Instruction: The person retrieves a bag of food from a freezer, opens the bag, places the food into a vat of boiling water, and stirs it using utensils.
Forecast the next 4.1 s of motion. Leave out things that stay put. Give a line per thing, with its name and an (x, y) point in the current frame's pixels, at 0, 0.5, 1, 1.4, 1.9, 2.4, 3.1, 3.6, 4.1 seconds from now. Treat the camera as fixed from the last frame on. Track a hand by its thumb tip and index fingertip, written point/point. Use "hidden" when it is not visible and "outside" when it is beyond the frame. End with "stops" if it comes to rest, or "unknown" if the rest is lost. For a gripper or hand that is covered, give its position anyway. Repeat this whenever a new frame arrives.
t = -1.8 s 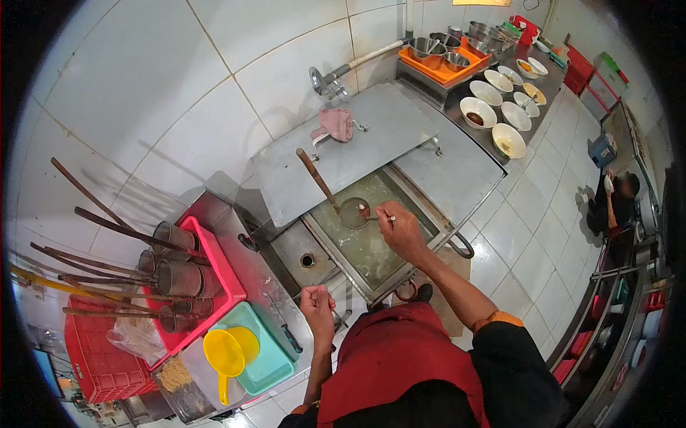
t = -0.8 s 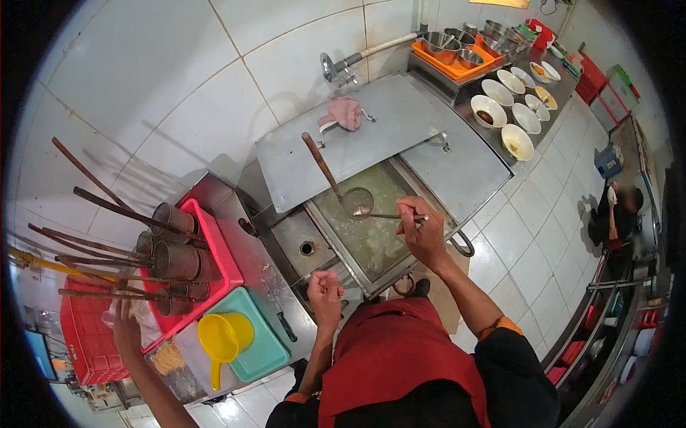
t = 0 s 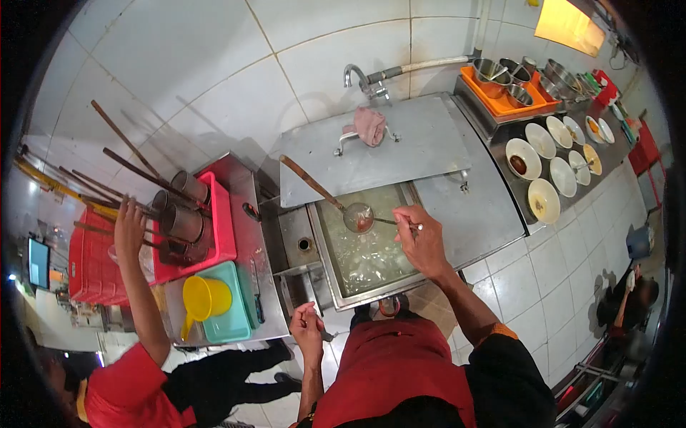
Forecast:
small metal ladle: (386, 221) (379, 218) (383, 221) (382, 218) (382, 217) (378, 218) (380, 217) (374, 221) (369, 227)
left hand: (310, 308)/(313, 305) (323, 325)/(325, 320) (319, 321)/(322, 318) (322, 320)/(326, 319) (319, 323)/(326, 323) (320, 326)/(326, 327) (319, 327)/(325, 330) (321, 327)/(327, 327) (249, 332)/(252, 328)
right hand: (398, 219)/(396, 213) (391, 213)/(386, 210) (397, 212)/(392, 209) (393, 206)/(390, 203) (395, 204)/(390, 201) (389, 204)/(387, 203) (389, 205)/(385, 203) (380, 210)/(378, 210) (377, 212)/(376, 212)

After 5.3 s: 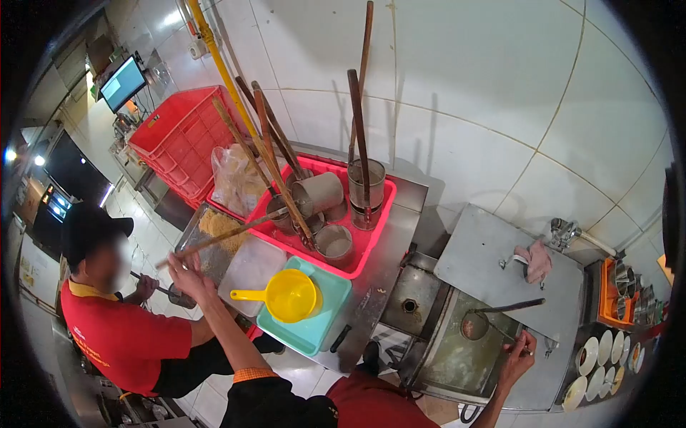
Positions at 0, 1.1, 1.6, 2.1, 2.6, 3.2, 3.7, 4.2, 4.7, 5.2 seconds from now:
small metal ladle: (502, 333) (514, 357) (521, 360) (522, 355) (522, 358) (524, 366) (523, 362) stops
cylindrical noodle strainer with long wooden handle: (270, 216) (292, 160) (287, 164) stops
left hand: (174, 257)/(179, 252) (231, 66)/(227, 50) (263, 200)/(247, 162) (389, 359)/(387, 348) (399, 373)/(396, 364) (404, 377)/(402, 368) (399, 382)/(398, 375) stops
right hand: (524, 337)/(521, 333) (531, 363)/(528, 358) (530, 361)/(529, 357) (529, 356)/(527, 352) (527, 362)/(526, 357) stops

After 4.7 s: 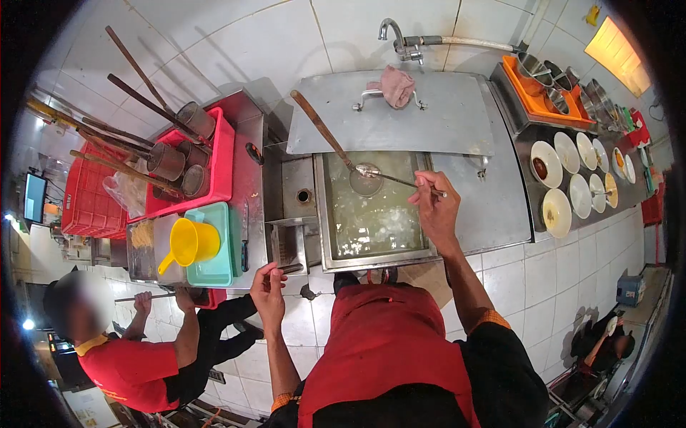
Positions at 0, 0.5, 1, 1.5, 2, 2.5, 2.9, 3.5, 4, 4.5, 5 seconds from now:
small metal ladle: (399, 181) (397, 182) (399, 186) (396, 192) (393, 193) (386, 206) (382, 206) (382, 204) (381, 207) (381, 208) (387, 205)
left hand: (275, 270)/(276, 264) (276, 271)/(277, 264) (279, 270)/(280, 264) (284, 269)/(284, 263) (285, 269)/(286, 263) (297, 271)/(297, 265) (302, 273)/(300, 267) (305, 270)/(305, 265) (305, 271)/(305, 265) (306, 271)/(305, 265) (311, 270)/(312, 265)
right hand: (420, 179)/(417, 175) (417, 180)/(414, 177) (416, 186)/(411, 182) (415, 193)/(411, 190) (412, 196)/(408, 192) (409, 212)/(404, 206) (408, 208)/(404, 204) (405, 209)/(401, 206) (409, 212)/(404, 207) (411, 213)/(407, 209) (410, 218)/(405, 212)

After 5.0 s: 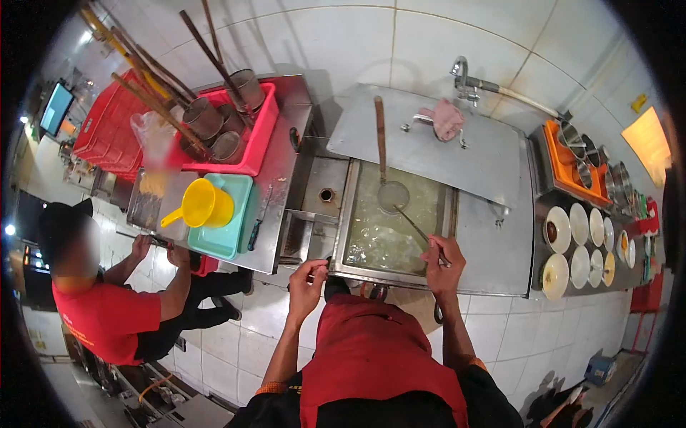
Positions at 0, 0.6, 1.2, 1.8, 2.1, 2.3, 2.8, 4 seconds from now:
right hand: (433, 244)/(430, 238) (431, 242)/(429, 237) (429, 241)/(427, 235) (428, 240)/(426, 234) (428, 241)/(426, 235) (429, 242)/(427, 236) (429, 241)/(428, 236) (434, 230)/(432, 225)

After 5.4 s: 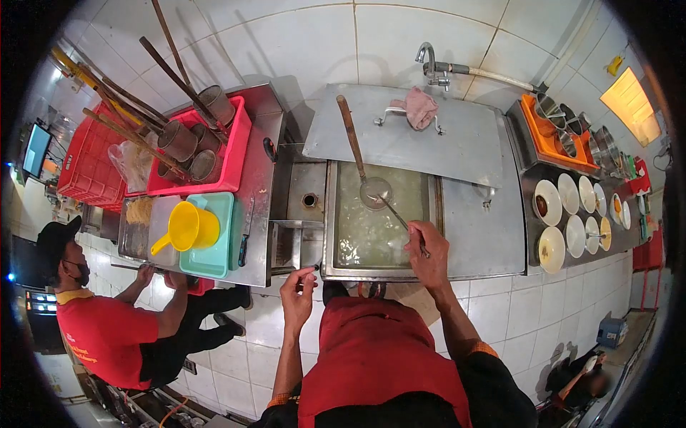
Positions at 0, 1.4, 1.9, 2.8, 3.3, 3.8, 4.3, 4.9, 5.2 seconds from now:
left hand: (311, 275)/(313, 271) (313, 276)/(315, 271) (315, 275)/(315, 269) (314, 274)/(315, 270) (308, 280)/(309, 275) (307, 281)/(308, 278) (300, 299)/(301, 296) (301, 357)/(302, 355) (308, 375)/(309, 372)
right hand: (412, 232)/(410, 224) (416, 237)/(414, 228) (413, 235)/(410, 228) (414, 233)/(412, 225) (411, 216)/(408, 213) (407, 204)/(407, 201) (408, 200)/(408, 197) (402, 185)/(404, 189) (399, 185)/(403, 189)

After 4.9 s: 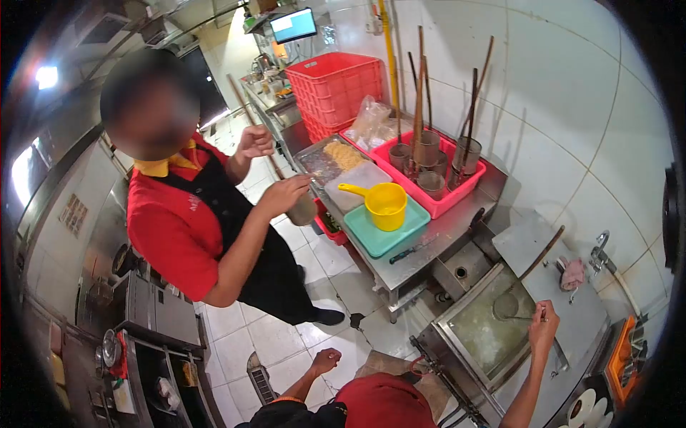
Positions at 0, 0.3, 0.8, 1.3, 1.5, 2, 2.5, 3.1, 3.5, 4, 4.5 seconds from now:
left hand: (339, 354)/(341, 354) (323, 369)/(324, 369) (313, 385)/(318, 386) (333, 394)/(336, 395) (334, 397)/(338, 397) (334, 400)/(337, 399) (338, 405)/(340, 404) (339, 405)/(341, 404) (341, 404)/(345, 405) (341, 406)/(345, 405) (347, 399)/(350, 397)

